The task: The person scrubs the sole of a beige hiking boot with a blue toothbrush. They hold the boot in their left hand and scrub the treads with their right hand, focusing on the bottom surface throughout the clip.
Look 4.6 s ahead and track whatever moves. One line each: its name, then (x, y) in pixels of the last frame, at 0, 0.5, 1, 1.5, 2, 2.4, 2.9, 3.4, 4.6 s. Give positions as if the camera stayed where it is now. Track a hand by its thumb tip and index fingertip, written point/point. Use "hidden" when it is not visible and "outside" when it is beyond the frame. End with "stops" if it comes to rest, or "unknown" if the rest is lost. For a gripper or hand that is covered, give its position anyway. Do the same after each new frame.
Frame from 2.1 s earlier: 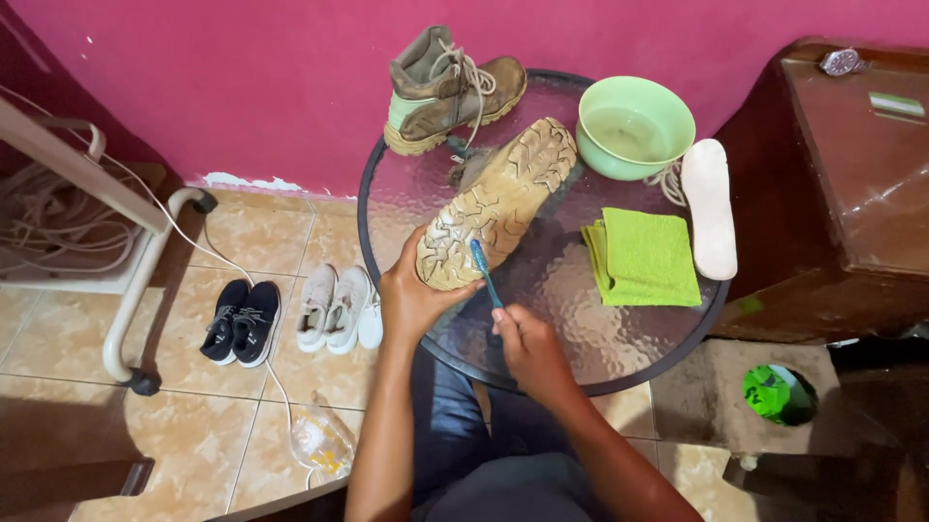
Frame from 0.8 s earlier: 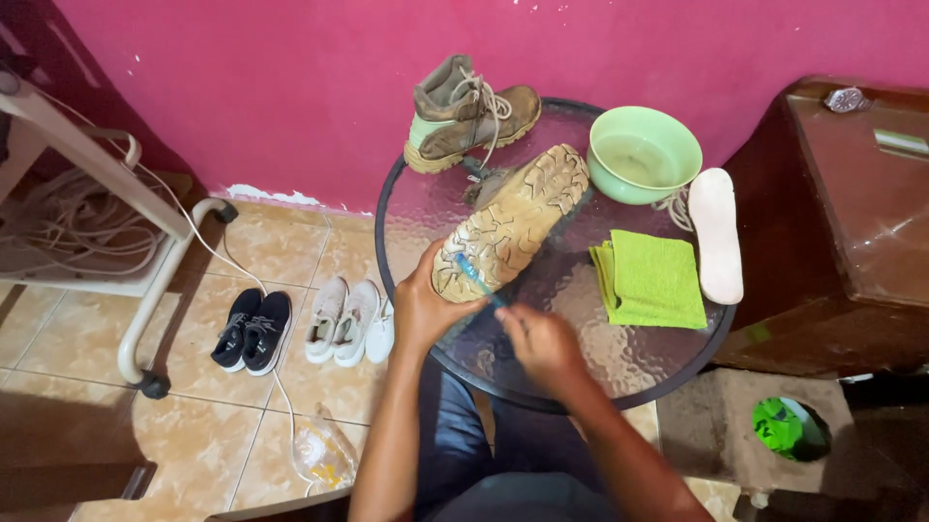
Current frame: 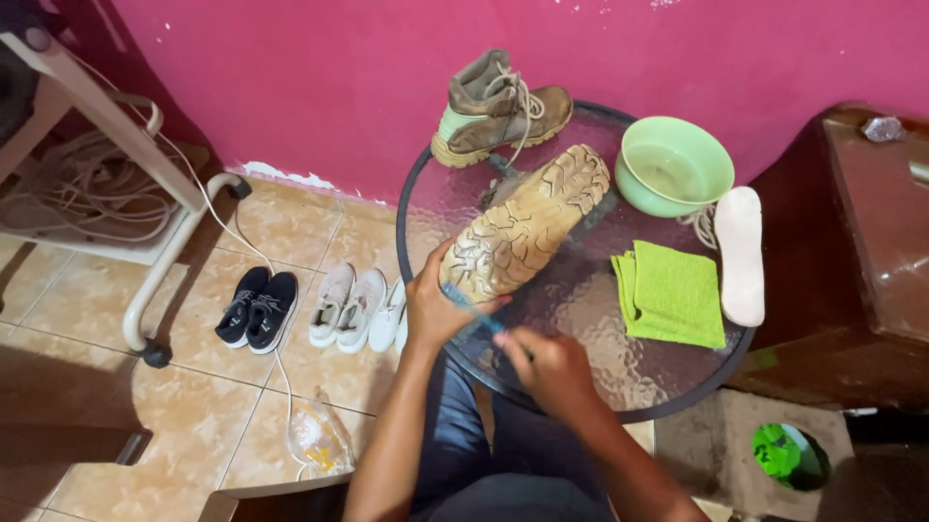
beige hiking boot: (524, 223) (516, 234) (518, 239) (520, 230) (518, 227) (522, 227) (519, 222) (517, 221) (512, 208)
blue toothbrush: (483, 319) (506, 308) (493, 313) (482, 297) (475, 292) (481, 290) (480, 286) (531, 281) (566, 224)
left hand: (502, 302)/(454, 238) (497, 314)/(448, 245) (498, 313)/(457, 244) (496, 308)/(456, 241) (499, 305)/(456, 238) (501, 306)/(459, 238) (496, 299)/(451, 236) (502, 296)/(450, 232) (498, 272)/(442, 229)
right hand: (500, 345)/(506, 350) (532, 327)/(538, 332) (517, 327)/(532, 339) (508, 310)/(530, 317) (495, 295)/(516, 301) (505, 297)/(525, 299) (502, 294)/(518, 299) (554, 294)/(568, 307) (591, 239)/(599, 253)

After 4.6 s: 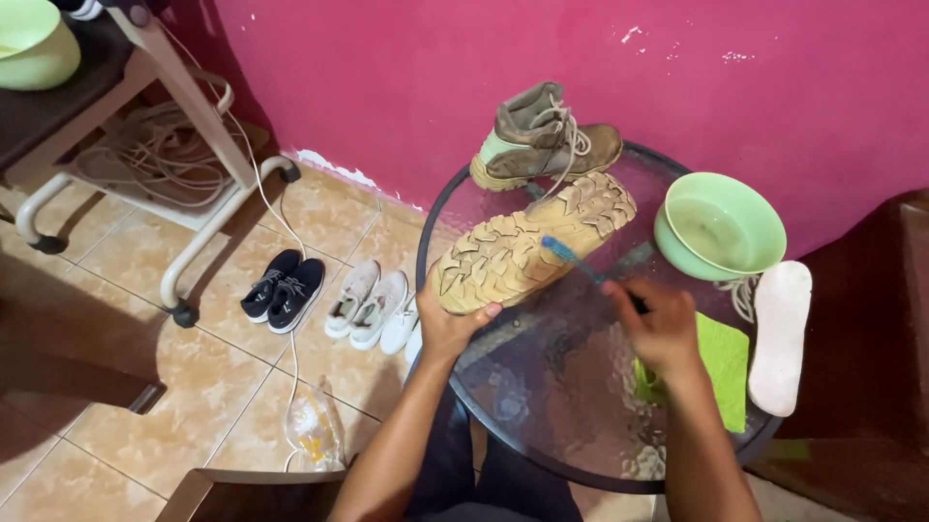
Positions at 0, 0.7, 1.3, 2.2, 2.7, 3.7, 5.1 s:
beige hiking boot: (533, 244) (513, 218) (519, 228) (533, 243) (548, 251) (550, 259) (539, 253)
blue toothbrush: (586, 270) (554, 273) (564, 262) (582, 276) (622, 263) (597, 280) (601, 274)
left hand: (505, 305)/(459, 252) (441, 271)/(443, 266) (458, 268)/(453, 270) (474, 294)/(447, 245) (496, 304)/(466, 239) (498, 316)/(467, 245) (482, 301)/(448, 240)
right hand: (610, 289)/(615, 305) (575, 295)/(581, 310) (584, 287)/(591, 304) (607, 296)/(613, 319) (644, 290)/(645, 315) (622, 298)/(632, 329) (619, 295)/(628, 319)

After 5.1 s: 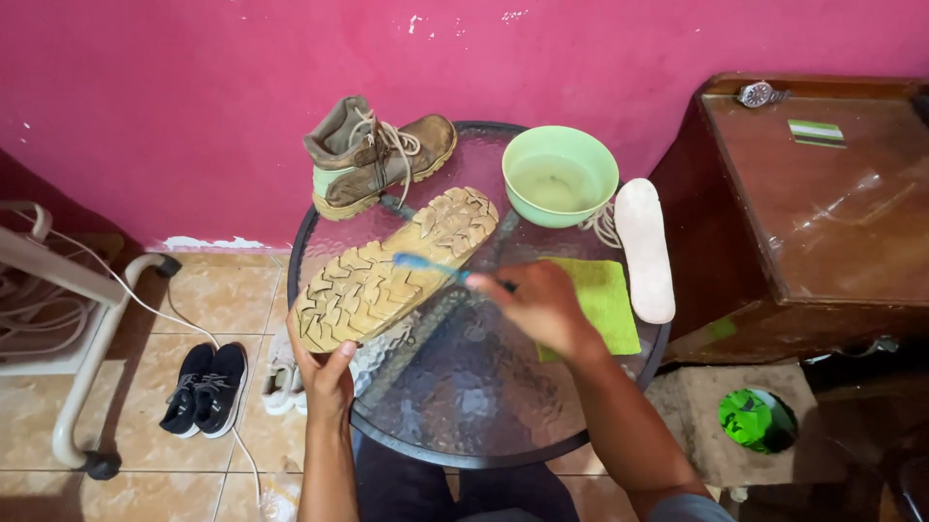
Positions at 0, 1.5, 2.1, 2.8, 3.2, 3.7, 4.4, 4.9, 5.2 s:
blue toothbrush: (451, 271) (445, 279) (439, 281) (448, 278) (468, 254) (451, 277) (452, 274) (475, 250) (479, 248)
left hand: (355, 341)/(299, 295) (379, 340)/(312, 298) stops
right hand: (472, 285)/(495, 301) (470, 296)/(477, 295) (468, 297)/(455, 286) (479, 299)/(468, 288) (500, 279)/(489, 269) (478, 297)/(468, 283) (485, 294)/(472, 279) (502, 271)/(493, 259) (506, 268)/(496, 257)

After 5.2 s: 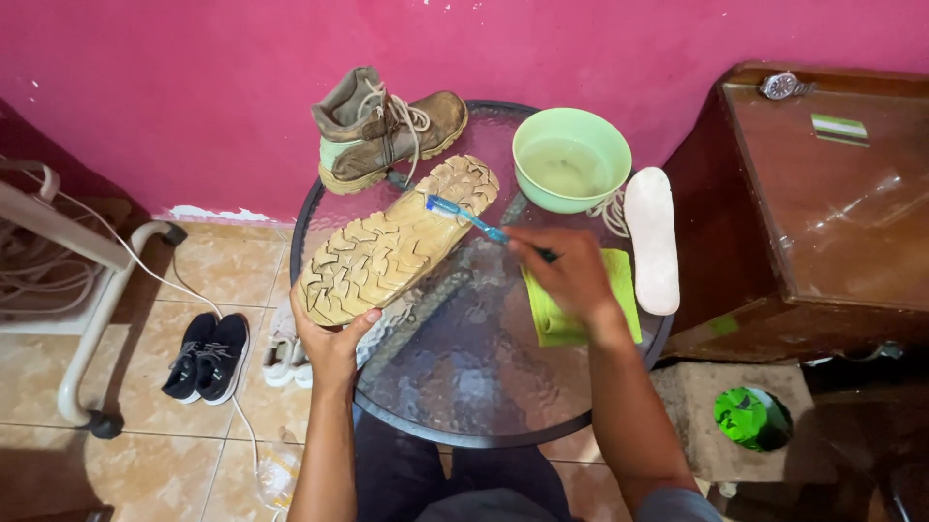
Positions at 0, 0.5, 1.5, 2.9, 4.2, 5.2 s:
blue toothbrush: (485, 226) (463, 252) (477, 252) (498, 216) (489, 211) (514, 200)
left hand: (384, 311)/(311, 267) (383, 313)/(313, 268) (381, 308)/(311, 265) (384, 313)/(311, 264) (342, 281)/(313, 268) (335, 275)/(311, 268)
right hand: (511, 248)/(502, 236) (494, 272)/(482, 258) (503, 259)/(508, 262) (525, 230)/(537, 248) (515, 233)/(521, 242) (535, 214)/(538, 231)

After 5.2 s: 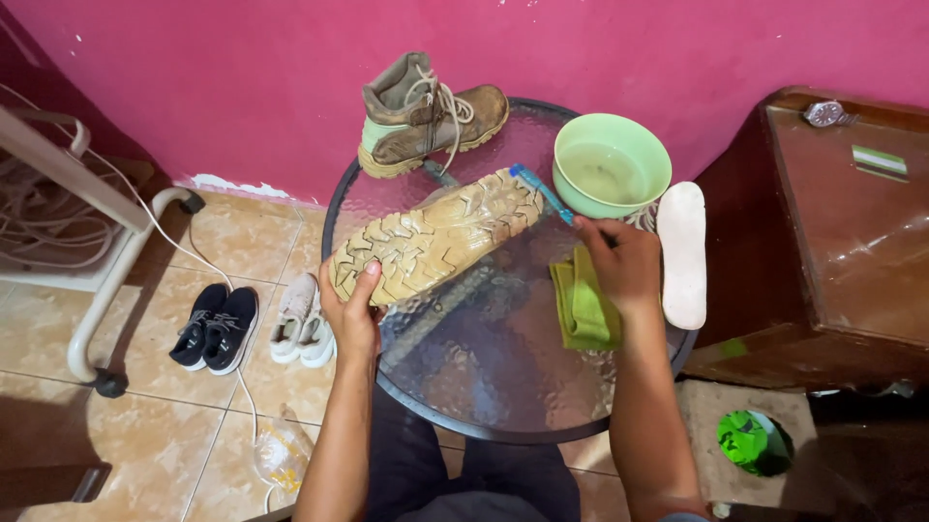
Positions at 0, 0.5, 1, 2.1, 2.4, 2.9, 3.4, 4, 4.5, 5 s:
blue toothbrush: (556, 204) (551, 223) (562, 217) (579, 207) (567, 206) (562, 226) (560, 225) (566, 230) (561, 208) (574, 220)
right hand: (577, 221)/(577, 238) (575, 234)/(577, 245) (587, 236)/(588, 250) (594, 220)/(594, 233) (585, 221)/(586, 236) (587, 244)/(588, 257) (585, 245)/(589, 261) (595, 248)/(597, 264) (580, 228)/(580, 248) (594, 238)/(603, 261)

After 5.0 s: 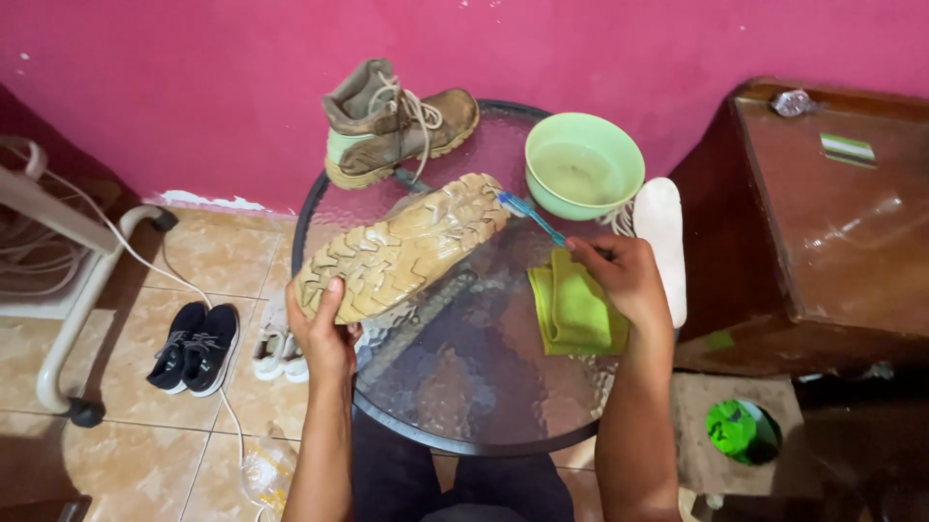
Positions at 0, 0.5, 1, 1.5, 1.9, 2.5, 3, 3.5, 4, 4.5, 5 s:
beige hiking boot: (402, 249) (397, 243) (394, 243) (395, 243) (396, 243) (395, 246) (393, 242) (402, 248) (399, 246) (398, 245) (385, 232)
blue toothbrush: (546, 226) (530, 220) (524, 221) (519, 231) (515, 230) (521, 238) (531, 245) (502, 229) (505, 246) (503, 259) (501, 248)
right hand: (567, 243)/(577, 266) (554, 237)/(555, 253) (544, 239)/(546, 255) (543, 246)/(543, 262) (538, 250)/(540, 267) (551, 256)/(558, 276) (561, 265)/(564, 280) (526, 249)/(531, 264) (534, 261)/(539, 275) (528, 272)/(535, 283) (523, 264)/(530, 275)

